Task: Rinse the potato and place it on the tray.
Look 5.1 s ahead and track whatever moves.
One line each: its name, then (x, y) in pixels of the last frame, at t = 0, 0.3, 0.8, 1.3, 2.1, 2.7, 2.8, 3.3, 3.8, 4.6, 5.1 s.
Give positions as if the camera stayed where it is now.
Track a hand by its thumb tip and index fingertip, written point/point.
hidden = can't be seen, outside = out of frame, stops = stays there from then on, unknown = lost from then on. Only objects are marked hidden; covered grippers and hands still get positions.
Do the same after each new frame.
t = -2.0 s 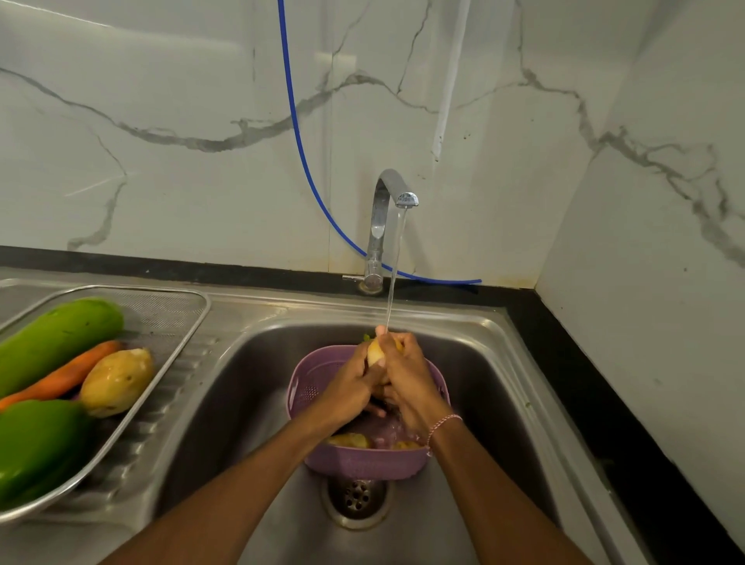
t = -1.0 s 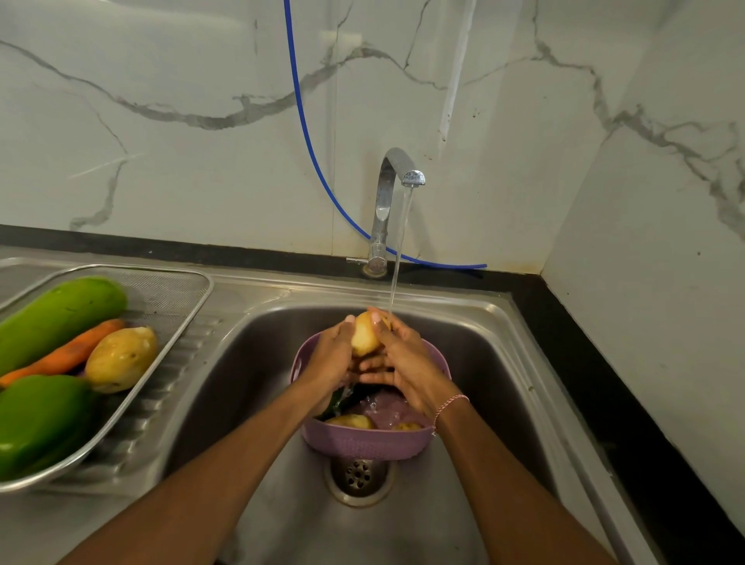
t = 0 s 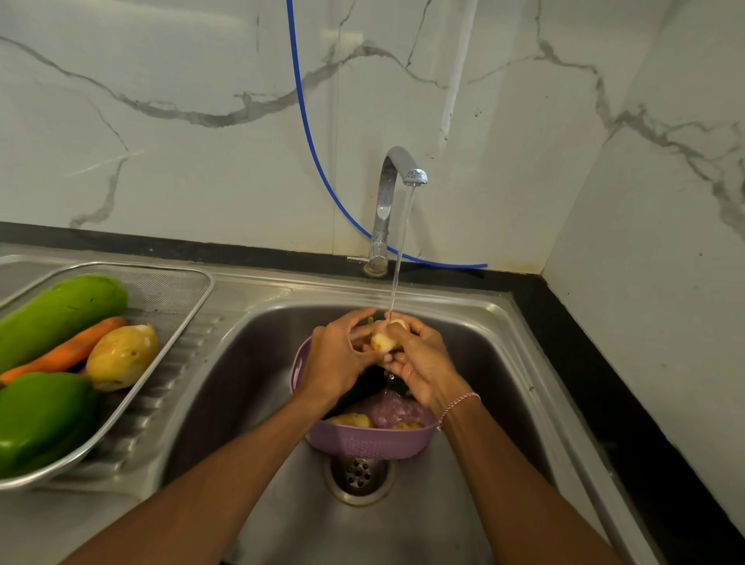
left hand: (390, 356)/(376, 308) (390, 360)/(382, 317) (392, 362)/(390, 317) (378, 338)/(383, 319) (386, 348)/(392, 313) (372, 316)/(391, 350) (375, 320)/(392, 349) (357, 312)/(375, 335) (359, 325)/(377, 335) (360, 326)/(380, 345) (366, 319)/(381, 352)
right hand: (380, 329)/(381, 318) (390, 322)/(381, 318) (380, 327)/(379, 312) (398, 315)/(383, 318) (399, 310)/(388, 315) (386, 311)/(384, 326) (392, 305)/(379, 319) (366, 334)/(367, 315) (391, 322)/(372, 320) (385, 318)/(374, 327) (376, 321)/(368, 324)

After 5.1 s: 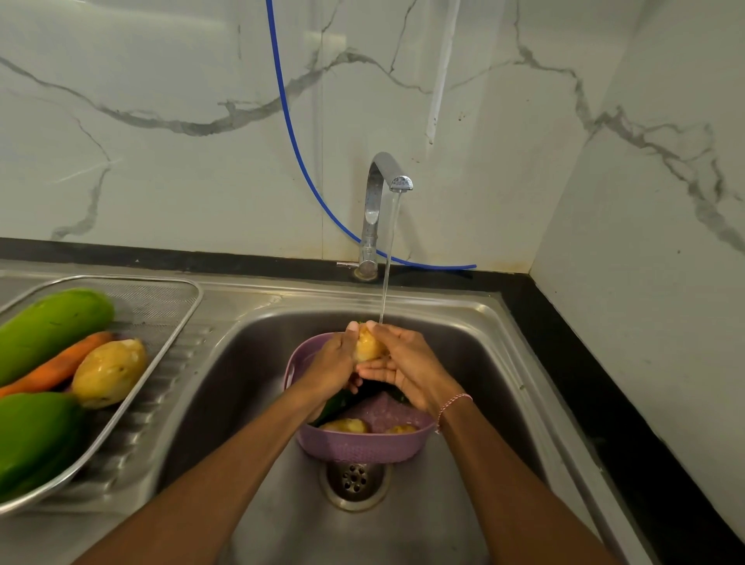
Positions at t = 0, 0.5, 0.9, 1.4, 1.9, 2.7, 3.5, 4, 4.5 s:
small yellow potato: (368, 345) (371, 355) (380, 334) (373, 342) (366, 343) (353, 348) (156, 291) (156, 326) (156, 326)
left hand: (357, 324)/(373, 357) (368, 329)/(366, 350) (367, 340)/(377, 342) (361, 327)/(372, 357) (349, 327)/(364, 353) (332, 342)/(342, 338) (118, 277)/(133, 265) (120, 293)/(135, 282) (347, 377)/(343, 378)
right hand: (367, 326)/(359, 329) (372, 327)/(361, 331) (361, 336)/(366, 316) (377, 320)/(369, 330) (354, 339)/(353, 324) (338, 365)/(349, 335) (146, 297)/(167, 260) (191, 288)/(190, 288) (383, 403)/(382, 408)

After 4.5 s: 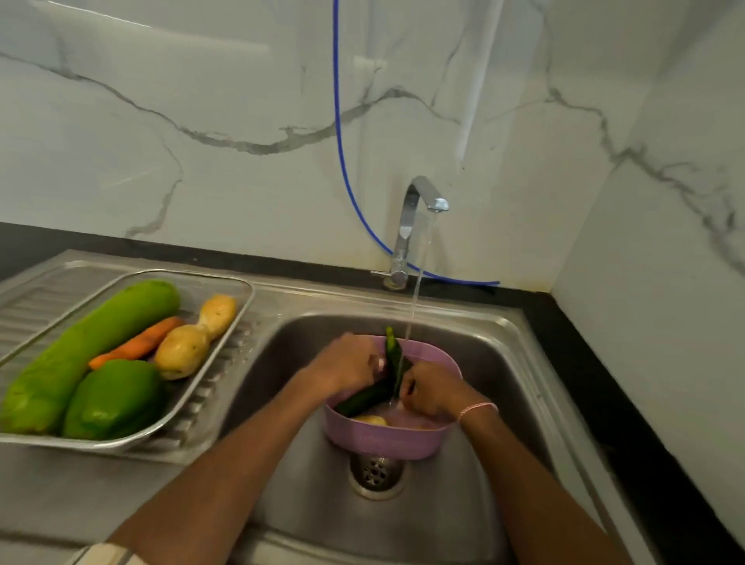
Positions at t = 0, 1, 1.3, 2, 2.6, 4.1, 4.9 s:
partly peeled potato: hidden (420, 342) (431, 345) (399, 366) (410, 355) stops
left hand: (376, 375)/(372, 376) (402, 363)/(414, 347) (402, 365)/(410, 354) (389, 341)/(402, 348) (395, 343)/(406, 341) (405, 369)/(410, 340) (403, 371)/(406, 340)
right hand: (407, 402)/(406, 407) (414, 327)/(410, 330) (411, 341)/(423, 327) (395, 338)/(387, 348) (405, 345)/(400, 343) (416, 330)/(416, 338) (427, 334)/(416, 341)

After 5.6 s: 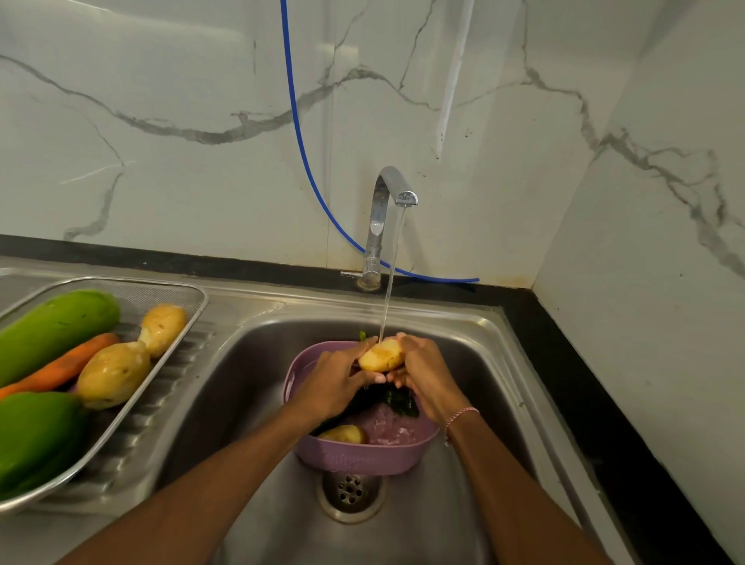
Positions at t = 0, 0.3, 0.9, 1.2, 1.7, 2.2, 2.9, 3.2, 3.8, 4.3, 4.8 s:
partly peeled potato: (382, 355) (385, 349) (386, 339) (384, 352) (358, 357) (388, 352) (381, 368) (370, 350) (358, 354) (370, 351) (352, 382)
left hand: (383, 373)/(384, 341) (385, 360)/(381, 358) (383, 355)/(383, 326) (381, 358)/(391, 347) (339, 323)/(358, 342) (393, 354)/(391, 344) (384, 351)/(392, 355) (373, 361)/(377, 328) (344, 332)/(364, 356) (358, 336)/(371, 343) (371, 373)/(362, 370)
right hand: (396, 339)/(386, 345) (364, 343)/(377, 334) (358, 335)/(384, 313) (401, 324)/(388, 333) (342, 378)/(350, 331) (412, 323)/(386, 340) (400, 324)/(387, 348) (369, 347)/(366, 334) (358, 350)/(355, 339) (370, 349)/(365, 334) (368, 389)/(372, 383)

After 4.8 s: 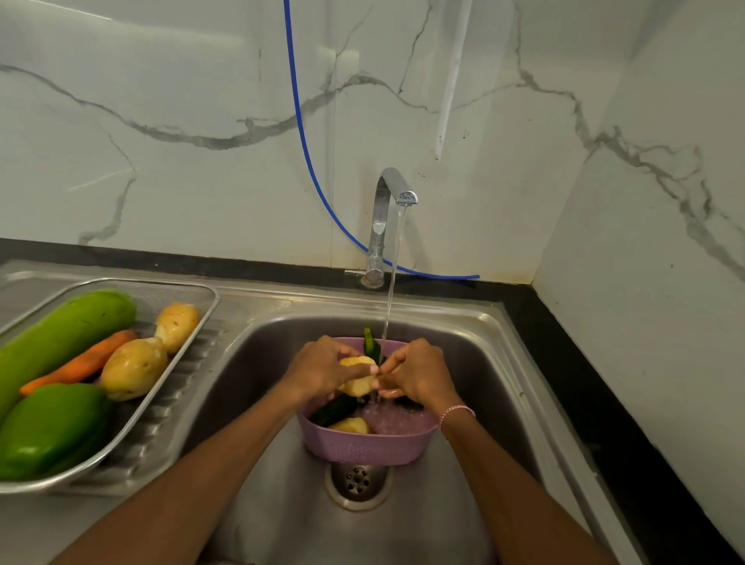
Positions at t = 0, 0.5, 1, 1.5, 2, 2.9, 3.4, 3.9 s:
partly peeled potato: (357, 376) (329, 357) (199, 285) (182, 305) (182, 319) (156, 323) stops
left hand: (375, 367)/(366, 364) (335, 345)/(326, 336) (176, 279)/(187, 274) (132, 305)/(101, 348) (137, 331)/(140, 342) (96, 306)/(118, 288) (341, 381)/(353, 379) (340, 375)/(342, 380)
right hand: (373, 382)/(376, 377) (335, 346)/(343, 336) (207, 289)/(214, 266) (188, 268)/(191, 287) (173, 286)/(188, 288) (193, 272)/(170, 260) (362, 417)/(357, 410) (358, 421)/(351, 424)

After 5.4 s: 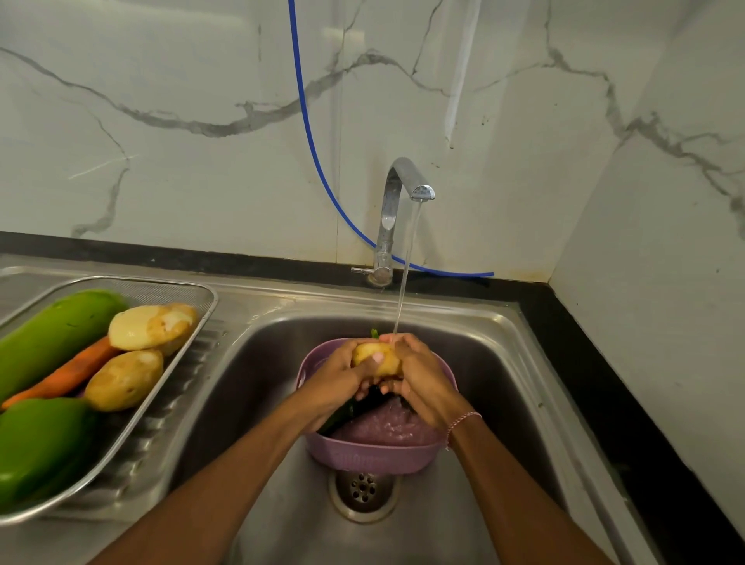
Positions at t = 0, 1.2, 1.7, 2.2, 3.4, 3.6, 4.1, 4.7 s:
yellow potato with brown spots: (376, 359) (365, 350) (366, 348) (369, 352) (385, 346) (385, 350) (380, 356) (381, 373)
left hand: (383, 354)/(385, 349) (343, 336)/(372, 365) (353, 342)/(376, 376) (348, 333)/(373, 365) (379, 350)/(376, 331) (386, 358)/(380, 334) (372, 353)/(370, 349) (368, 345)/(373, 353)
right hand: (391, 341)/(378, 341) (375, 328)/(357, 321) (388, 321)/(357, 318) (377, 342)/(374, 326) (382, 342)/(384, 324) (384, 337)/(384, 331) (378, 342)/(369, 336) (371, 343)/(362, 339)

